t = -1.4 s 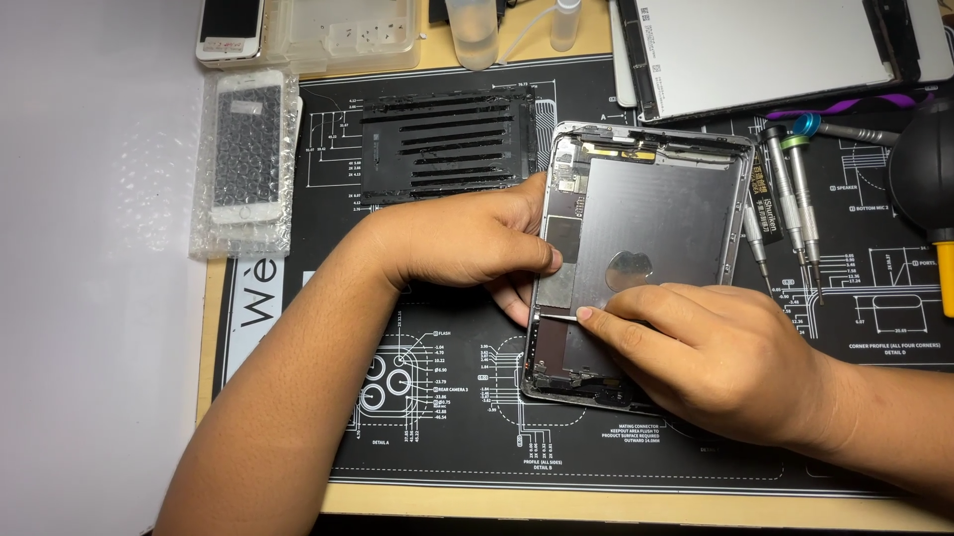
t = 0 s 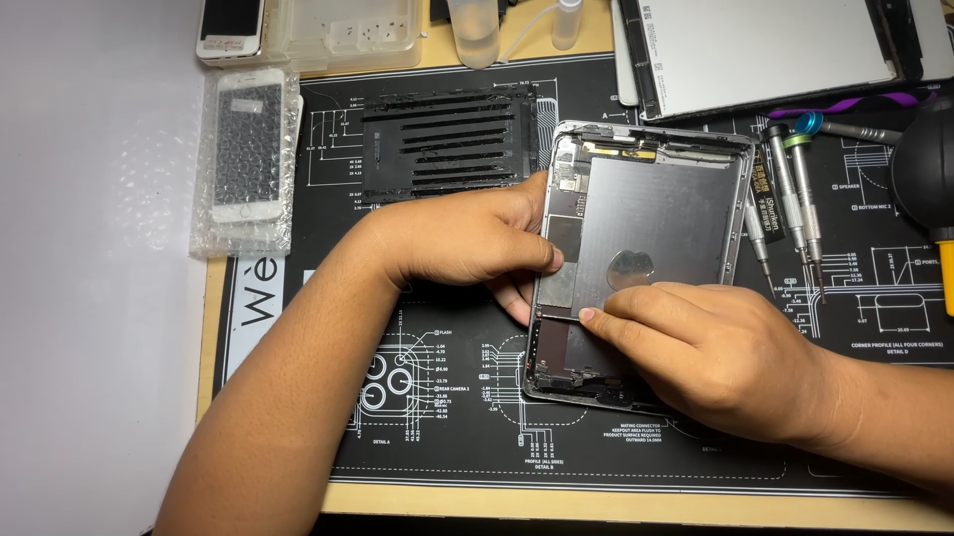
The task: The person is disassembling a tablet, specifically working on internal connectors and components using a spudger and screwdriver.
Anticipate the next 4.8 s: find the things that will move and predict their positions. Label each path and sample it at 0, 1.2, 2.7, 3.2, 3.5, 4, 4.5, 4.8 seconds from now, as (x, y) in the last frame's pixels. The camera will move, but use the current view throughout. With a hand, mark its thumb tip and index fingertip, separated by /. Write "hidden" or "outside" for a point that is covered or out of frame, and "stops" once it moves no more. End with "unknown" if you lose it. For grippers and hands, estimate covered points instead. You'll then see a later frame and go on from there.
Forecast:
thin metal spudger: (574, 319) (574, 320) (576, 320) (576, 321) (575, 320) (588, 312) (607, 309) (639, 313)
left hand: (562, 262)/(582, 225) (565, 261)/(577, 230) (563, 263)/(578, 228) (565, 264)/(582, 228) (565, 264)/(583, 228) (564, 267)/(599, 195) (563, 267)/(593, 220) (554, 282)/(599, 235)
right hand: (620, 333)/(595, 310) (615, 340)/(595, 313) (626, 333)/(595, 313) (627, 337)/(598, 314) (623, 339)/(598, 313) (622, 323)/(609, 303) (625, 317)/(616, 294) (653, 316)/(642, 292)

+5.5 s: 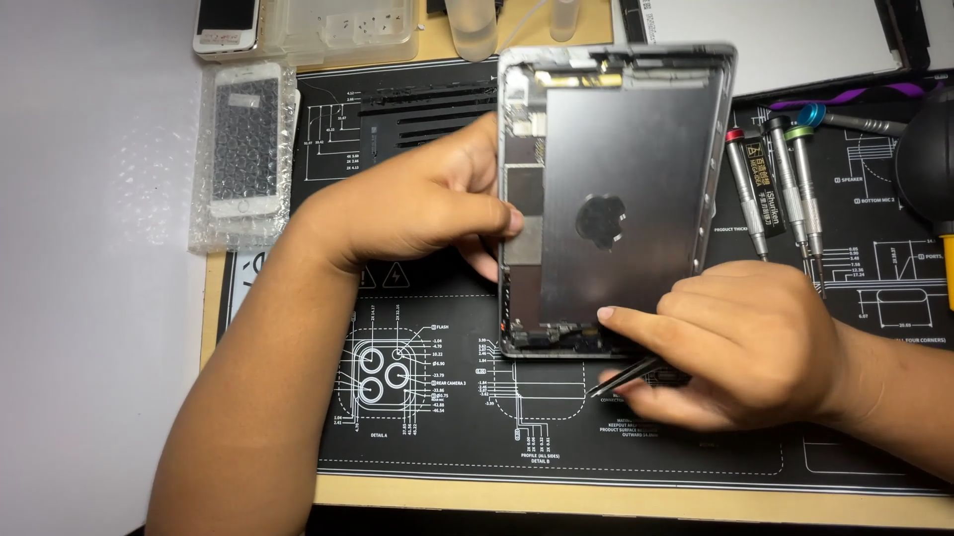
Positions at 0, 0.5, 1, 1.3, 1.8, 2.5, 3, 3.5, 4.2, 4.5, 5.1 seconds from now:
opened tablet housing: (610, 205) (607, 179) (601, 178) (600, 178) (594, 176) (590, 177) (592, 178) (592, 178) (592, 178) (593, 180) (603, 186)
thin metal spudger: (638, 371) (621, 338) (616, 340) (615, 340) (608, 313) (587, 305) (589, 302) (587, 303) (591, 300) (593, 309) (593, 308)
left hand: (521, 226)/(563, 130) (503, 240)/(545, 165) (502, 240)/(537, 178) (500, 241)/(535, 182) (507, 233)/(530, 197) (501, 230)/(535, 189) (504, 238)/(539, 199) (503, 238)/(540, 189) (501, 240)/(538, 190) (504, 244)/(544, 179) (497, 250)/(539, 192)
right hand: (612, 374)/(612, 311) (621, 327)/(603, 307) (619, 326)/(600, 309) (618, 327)/(599, 307) (641, 324)/(620, 296) (613, 312)/(600, 290) (616, 304)/(598, 286) (612, 303)/(599, 284) (618, 298)/(602, 279) (615, 309)/(607, 289) (619, 313)/(612, 294)

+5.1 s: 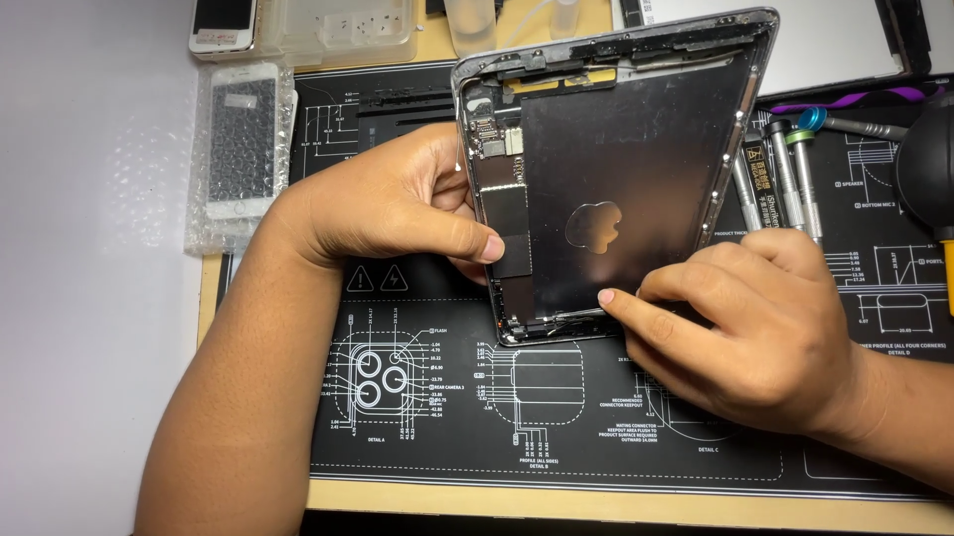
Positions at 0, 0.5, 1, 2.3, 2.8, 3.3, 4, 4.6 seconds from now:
opened tablet housing: (605, 189) (607, 194) (603, 196) (598, 203) (610, 204) (613, 204) (591, 259) (540, 325)
thin metal spudger: (595, 313) (595, 311) (591, 312) (590, 314) (586, 320) (581, 320) (662, 370) (744, 421)
left hand: (497, 253)/(540, 195) (497, 254)/(544, 193) (497, 250)/(544, 200) (499, 249)/(535, 198) (501, 251)/(534, 197) (504, 248)/(534, 199) (510, 234)/(542, 233) (529, 260)/(558, 285)
right hand: (621, 319)/(614, 298) (643, 308)/(615, 299) (626, 317)/(609, 300) (621, 324)/(614, 300) (626, 336)/(610, 307) (635, 313)/(607, 307) (702, 391)/(664, 367) (731, 415)/(760, 437)

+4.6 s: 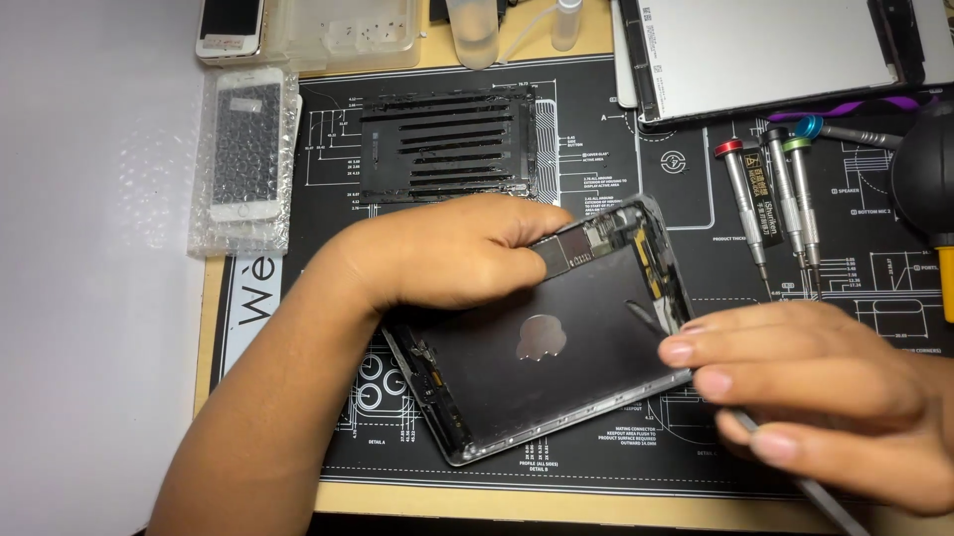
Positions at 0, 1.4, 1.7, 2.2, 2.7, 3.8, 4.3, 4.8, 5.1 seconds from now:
opened tablet housing: (543, 329) (562, 344) (561, 343) (555, 342) (566, 350) (568, 349) (548, 324) stops
thin metal spudger: (745, 424) (716, 277) (725, 258) (748, 239) hidden hidden hidden (866, 211) (866, 211)
red-capped silver screwdriver: (747, 214) (747, 214) (747, 214) (747, 214) (747, 214) (747, 187) hidden (758, 280) (738, 266)
left hand: (532, 264)/(560, 289) (555, 290)/(546, 246) (551, 290)/(539, 244) (545, 293)/(534, 241) (558, 301)/(547, 256) (568, 300)/(594, 255) (547, 278)/(545, 245) stops
right hand: (732, 419)/(761, 441) (689, 290)/(728, 269) (690, 271)/(737, 234) (709, 246)/(748, 225) (791, 215)/(814, 188) (728, 204)/(760, 198) (800, 184)/(820, 162) (704, 309)/(771, 253) (704, 290)/(781, 246)

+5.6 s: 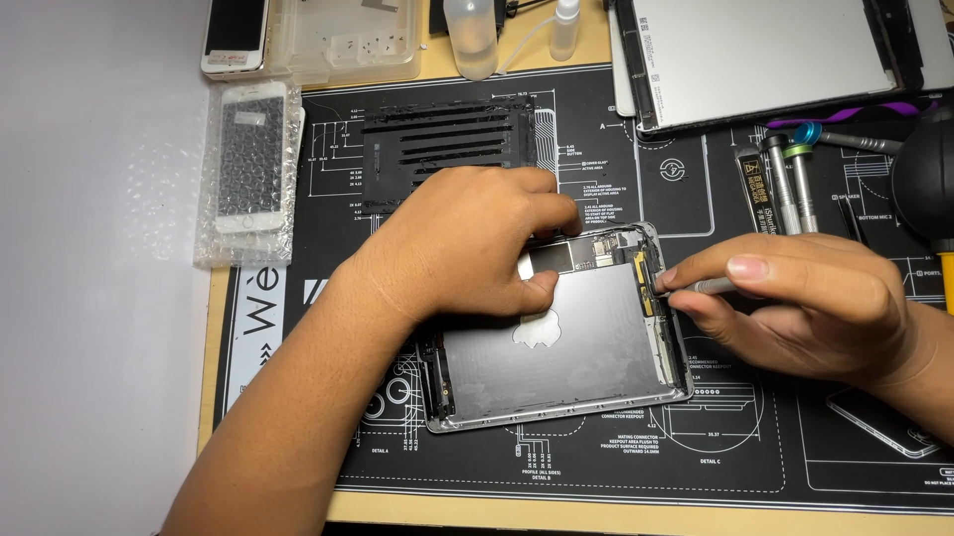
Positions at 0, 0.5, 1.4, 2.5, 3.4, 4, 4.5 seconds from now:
red-capped silver screwdriver: (717, 284) (714, 279) (715, 274) (704, 282) (721, 266) (715, 255) (716, 259)
right hand: (682, 309)/(743, 261) (684, 294)/(745, 253) (697, 296)/(727, 263) (692, 301)/(726, 262) (684, 292)/(739, 236) (689, 282)/(736, 211) (691, 287)/(737, 222)

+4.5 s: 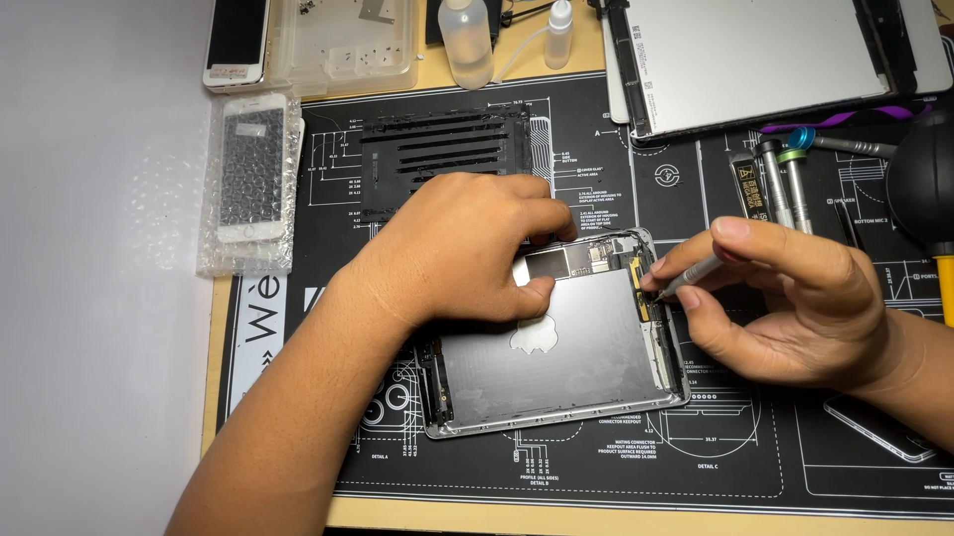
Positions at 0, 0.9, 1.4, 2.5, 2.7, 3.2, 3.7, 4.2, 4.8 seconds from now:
red-capped silver screwdriver: (699, 270) (704, 266) (700, 271) (714, 255) (710, 260) (709, 294) (701, 305) (698, 314) (685, 314)
right hand: (684, 294)/(726, 230) (691, 292)/(733, 219) (686, 294)/(728, 233) (699, 281)/(757, 198) (697, 287)/(743, 207) (687, 315)/(734, 253) (683, 324)/(724, 280) (674, 329)/(725, 297) (682, 334)/(699, 302)

